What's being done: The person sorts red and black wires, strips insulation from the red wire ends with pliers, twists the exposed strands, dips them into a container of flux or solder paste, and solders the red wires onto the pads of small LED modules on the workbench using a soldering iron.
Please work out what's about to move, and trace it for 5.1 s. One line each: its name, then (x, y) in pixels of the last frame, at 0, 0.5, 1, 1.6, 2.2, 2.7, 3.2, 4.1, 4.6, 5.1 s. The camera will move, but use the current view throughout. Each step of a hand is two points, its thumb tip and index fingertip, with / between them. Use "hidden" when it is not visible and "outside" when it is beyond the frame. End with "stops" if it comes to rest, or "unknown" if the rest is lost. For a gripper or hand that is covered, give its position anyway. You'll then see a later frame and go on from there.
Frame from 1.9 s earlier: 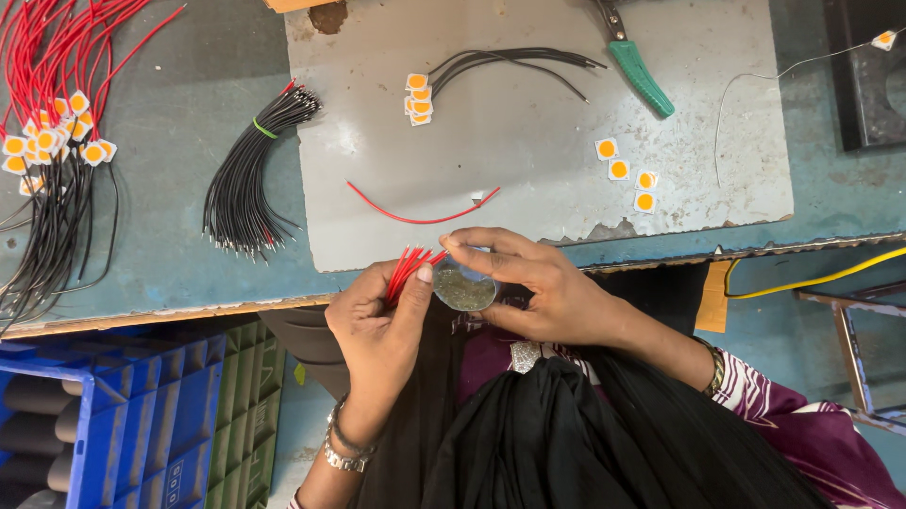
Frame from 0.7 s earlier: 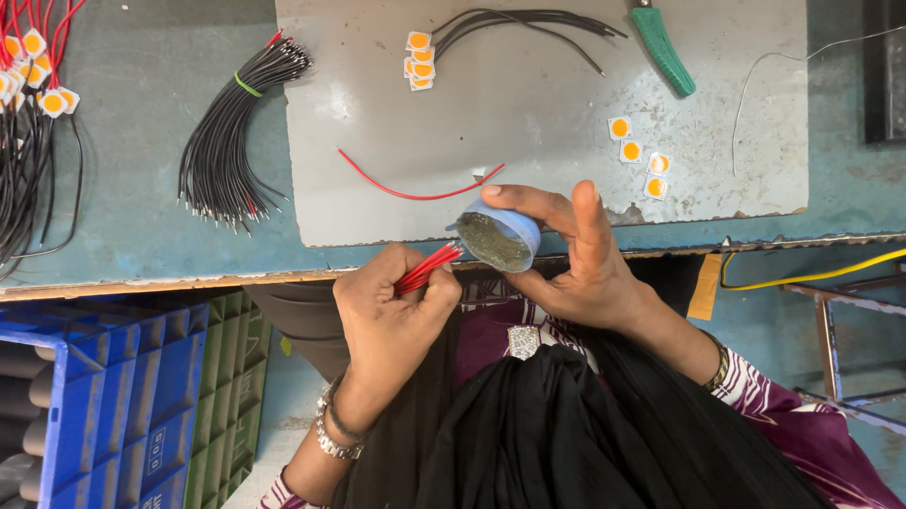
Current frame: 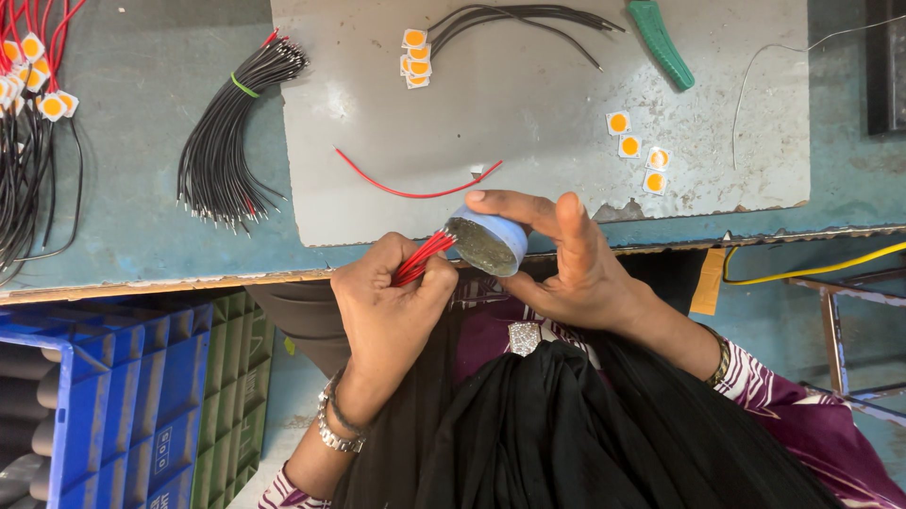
bundle of red wires: (419, 260) (412, 262) (413, 259) (412, 262) (409, 262) (410, 263) (407, 261) (404, 263) (320, 225) (385, 238)
small blue flux cup: (487, 240) (496, 228) (500, 229) (498, 233) (489, 243) (493, 235) (490, 237) (503, 224) (775, 41) (763, 57)
left hand: (435, 251)/(420, 272) (429, 253)/(413, 274) (434, 252)/(420, 265) (425, 262)/(411, 280) (423, 261)/(403, 279) (425, 262)/(408, 280) (422, 258)/(406, 275) (420, 260)/(409, 273) (338, 207)/(331, 217) (441, 233)/(425, 230)
right hand: (491, 261)/(575, 199) (497, 249)/(588, 187) (498, 253)/(594, 190) (495, 257)/(590, 194) (486, 267)/(568, 203) (486, 260)/(573, 195) (488, 258)/(571, 195) (494, 249)/(590, 181) (718, 88)/outside (646, 103)/(700, 32)

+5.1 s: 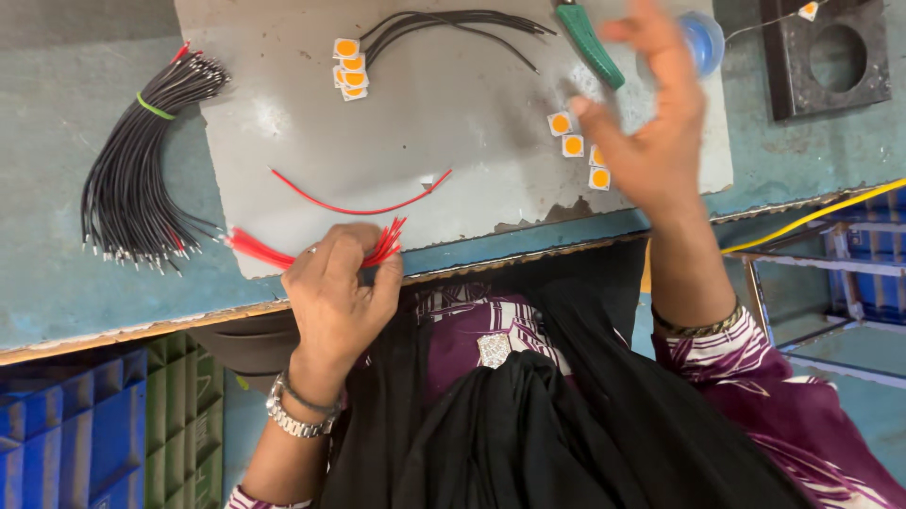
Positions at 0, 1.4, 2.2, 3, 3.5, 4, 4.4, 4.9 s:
bundle of red wires: (333, 259) (279, 251) (295, 235) (285, 224) (290, 234) (290, 228) (296, 225) (299, 223)
yellow and blue soldering iron: hidden hidden hidden hidden outside (802, 132) (602, 174) (562, 171)
LED module with black wire: (345, 49) (391, 189) (382, 193) (376, 191) (356, 197) (373, 191) stops
LED module with black wire: (353, 64) hidden (419, 214) (412, 208) stops
left hand: (392, 247)/(375, 246) (352, 227)/(334, 232) (376, 229)/(362, 210) (356, 210)/(354, 190) (328, 218)/(317, 216) (353, 218)/(353, 199) (361, 207)/(363, 187) (371, 210)/(371, 184)
right hand: (581, 102)/(623, 33) (437, 211)/(400, 200) (451, 212)/(409, 202) (821, 89)/(825, 65) outside outside (549, 177)/(561, 158) (490, 173)/(510, 158)

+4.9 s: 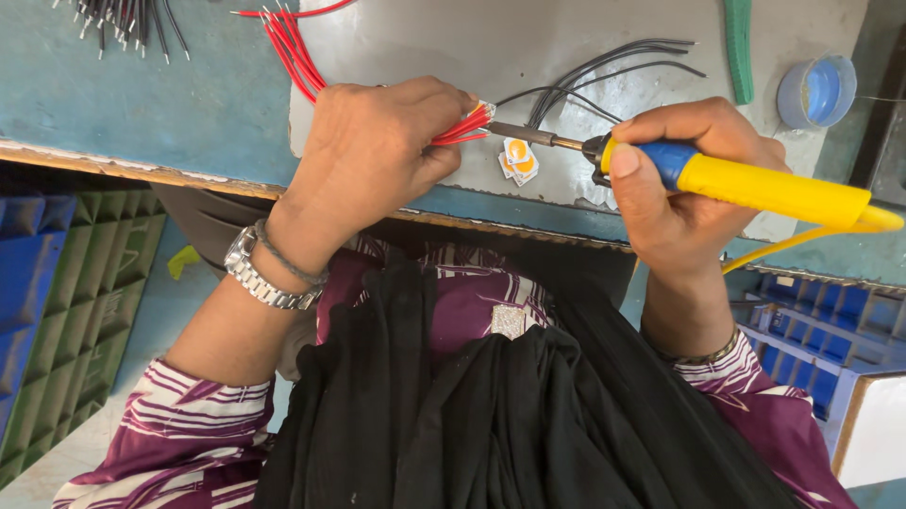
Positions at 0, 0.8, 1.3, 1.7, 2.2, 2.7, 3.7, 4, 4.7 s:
bundle of red wires: (368, 120) (368, 115) (369, 113) (370, 110) (340, 86) (310, 59) (356, 115) (364, 116) (377, 125)
yellow and blue soldering iron: (694, 171) (701, 172) (679, 174) (722, 167) (737, 163) (558, 134) (552, 106) (561, 101) (551, 139)
LED module with black wire: (481, 112) (478, 109) (481, 110) (481, 111) (464, 56) stops
LED module with black wire: (517, 150) (517, 150) (517, 150) (517, 150) (517, 150) (487, 113) (489, 122) (485, 118) (489, 138)
left hand: (449, 136)/(464, 108) (448, 139)/(457, 111) (446, 143)/(456, 113) (445, 139)/(458, 110) (427, 96)/(418, 70) (395, 32)/(392, 33) (444, 126)/(431, 87) (447, 130)/(433, 113) (454, 149)/(459, 129)
right hand: (620, 145)/(634, 138) (624, 144)/(641, 129) (601, 149)/(614, 137) (642, 140)/(657, 130) (695, 174)/(711, 114) (521, 151)/(534, 101) (492, 128)/(536, 69) (503, 124)/(551, 60) (488, 155)/(544, 91)

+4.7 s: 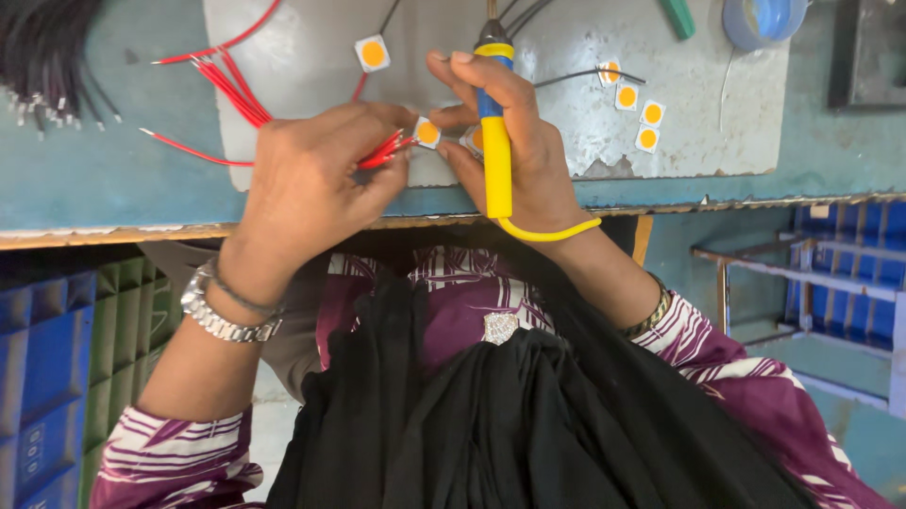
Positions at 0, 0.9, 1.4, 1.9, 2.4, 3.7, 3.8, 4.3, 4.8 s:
bundle of red wires: (319, 144) (320, 148) (321, 148) (321, 147) (324, 143) (273, 106) (270, 96) (273, 120) (303, 136)
yellow and blue soldering iron: (494, 120) (745, 150) (654, 162) (629, 173) (625, 169) (521, 125) (529, 108) (484, 73) (503, 100)
LED module with black wire: (426, 133) (424, 137) (424, 135) (425, 136) (426, 135) (391, 63) (394, 44) (384, 28) (373, 12)
LED module with black wire: (477, 139) (477, 139) (477, 139) (477, 139) (477, 139) (477, 139) (481, 133) (458, 130) (435, 126)
left hand: (400, 151)/(398, 130) (400, 161)/(402, 135) (400, 162)/(403, 133) (399, 160)/(398, 137) (395, 158)/(392, 145) (366, 94)/(343, 84) (352, 73)/(335, 73) (358, 61)/(356, 53) (390, 147)/(381, 134)
right hand: (441, 150)/(470, 75) (709, 146)/(724, 107) (598, 153)/(596, 130) (558, 171)/(563, 144) (554, 167)/(557, 143) (493, 160)/(487, 109) (485, 142)/(485, 82) (438, 113)/(454, 37) (452, 128)/(468, 63)

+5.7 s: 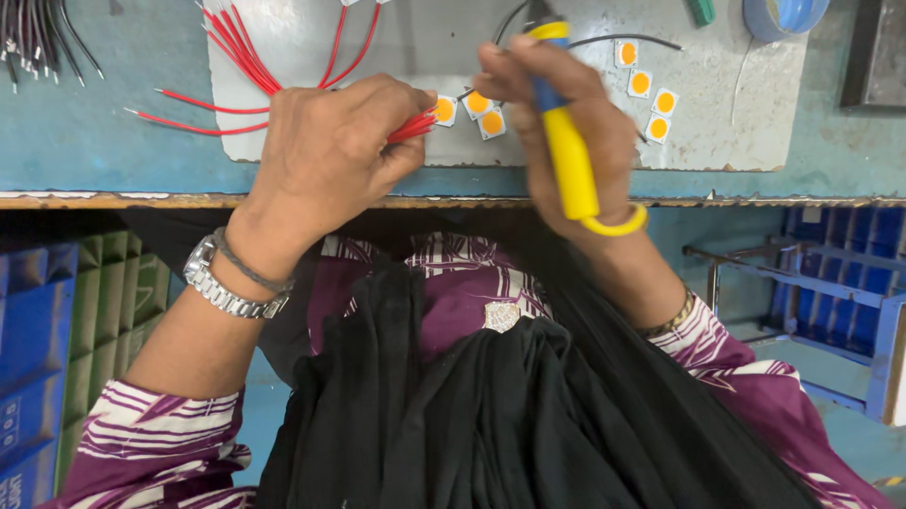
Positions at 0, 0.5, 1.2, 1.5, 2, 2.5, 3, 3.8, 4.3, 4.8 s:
bundle of red wires: (326, 116) (335, 117) (337, 116) (338, 114) (338, 113) (338, 112) (329, 106) (321, 91) (321, 98) (336, 107)
yellow and blue soldering iron: (558, 116) (742, 147) (665, 139) (671, 137) (671, 131) (661, 129) (760, 96) (536, 74) (506, 69) (518, 82)
LED module with black wire: (442, 110) (439, 111) (439, 110) (439, 110) (441, 109) (441, 109) (442, 107) (423, 25) stops
LED module with black wire: (477, 103) (477, 103) (477, 103) (477, 103) (477, 103) (477, 103) (477, 103) (463, 99) stops
left hand: (415, 130)/(419, 107) (410, 139)/(411, 116) (418, 140)/(410, 117) (420, 139)/(412, 116) (418, 137)/(416, 113) (419, 136)/(415, 114) (406, 123)/(410, 110) (401, 70)/(408, 61) (413, 115)/(402, 110) (424, 130)/(442, 95)
right hand: (517, 106)/(529, 58) (690, 136)/(705, 98) (593, 135)/(609, 102) (598, 134)/(616, 102) (601, 131)/(617, 97) (597, 132)/(612, 102) (707, 104)/(721, 31) (512, 89)/(512, 47) (460, 113)/(474, 40) (471, 119)/(492, 53)

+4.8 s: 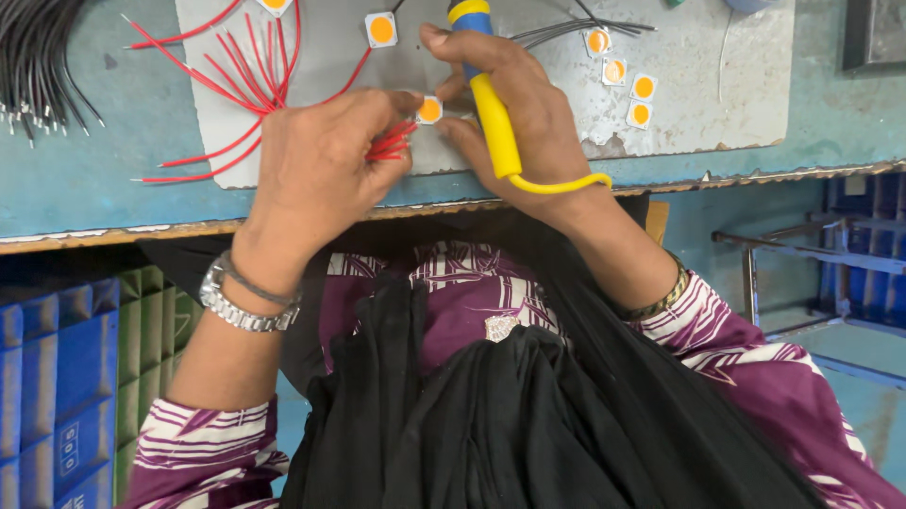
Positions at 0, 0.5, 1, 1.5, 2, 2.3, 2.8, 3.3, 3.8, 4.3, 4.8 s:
bundle of red wires: (309, 127) (309, 123) (312, 120) (316, 118) (316, 116) (317, 117) (318, 117) (317, 117) (297, 106) (328, 117) (322, 125)
yellow and blue soldering iron: (483, 82) (756, 120) (650, 147) (638, 115) (666, 97) (654, 92) (643, 91) (724, 91) (558, 112) (516, 82) (510, 80)
LED module with black wire: (429, 109) (426, 112) (430, 108) (432, 106) (432, 106) (433, 105) (433, 107) (434, 110) (424, 35) (418, 20) (412, 4)
left hand: (399, 140)/(410, 104) (397, 138)/(401, 107) (395, 131)/(400, 114) (389, 132)/(402, 114) (393, 133)/(401, 114) (391, 134)/(402, 112) (394, 133)/(402, 114) (392, 138)/(401, 114) (387, 102)/(386, 74) (415, 115)/(417, 88) (425, 144)/(417, 141)
right hand: (444, 124)/(449, 56) (726, 98)/(709, 65) (595, 141)/(599, 122) (581, 111)/(593, 97) (598, 93)/(602, 78) (595, 89)/(599, 74) (586, 88)/(596, 73) (692, 59)/(689, 45) (510, 137)/(525, 84) (468, 127)/(489, 63) (465, 130)/(483, 57)

